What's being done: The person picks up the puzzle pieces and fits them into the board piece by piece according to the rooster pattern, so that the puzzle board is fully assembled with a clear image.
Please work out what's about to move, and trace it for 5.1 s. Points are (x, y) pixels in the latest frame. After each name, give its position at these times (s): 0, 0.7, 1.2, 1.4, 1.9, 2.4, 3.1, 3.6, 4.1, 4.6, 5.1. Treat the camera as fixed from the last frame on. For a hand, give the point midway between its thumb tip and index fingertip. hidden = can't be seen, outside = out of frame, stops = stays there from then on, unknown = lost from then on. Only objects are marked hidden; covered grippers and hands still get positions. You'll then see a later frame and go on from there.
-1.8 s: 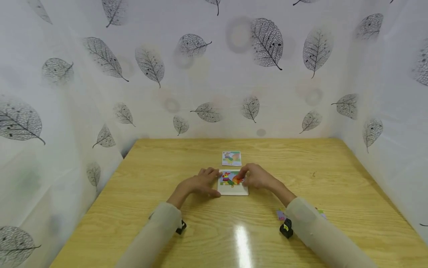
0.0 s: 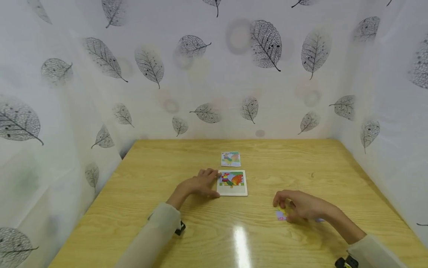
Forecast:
lilac jigsaw piece: (281, 215) (273, 212) (252, 195) (243, 193) (226, 190) stops
right hand: (280, 214) (273, 212) (253, 195) (245, 192) (227, 191) (223, 190) (224, 191) (238, 185) (268, 186) (293, 201) (302, 210)

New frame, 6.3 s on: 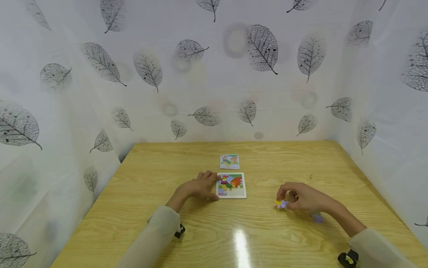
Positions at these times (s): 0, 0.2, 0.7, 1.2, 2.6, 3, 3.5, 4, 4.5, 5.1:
yellow and lilac jigsaw piece: (281, 204) (270, 197) (244, 190) (230, 192) stops
right hand: (281, 204) (269, 198) (246, 192) (233, 194) (234, 193) (252, 186) (286, 189) (308, 207) (317, 216) (313, 214)

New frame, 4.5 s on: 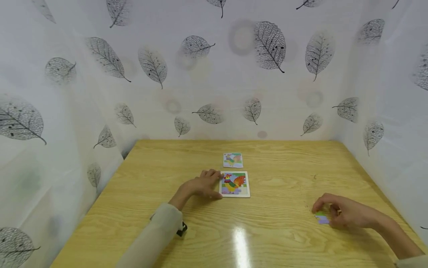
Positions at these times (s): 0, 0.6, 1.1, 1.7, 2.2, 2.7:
green and lilac jigsaw piece: (322, 217) (319, 216) (295, 204) (268, 192) (249, 190) (244, 190)
right hand: (322, 217) (318, 215) (295, 202) (269, 192) (251, 191) (245, 192)

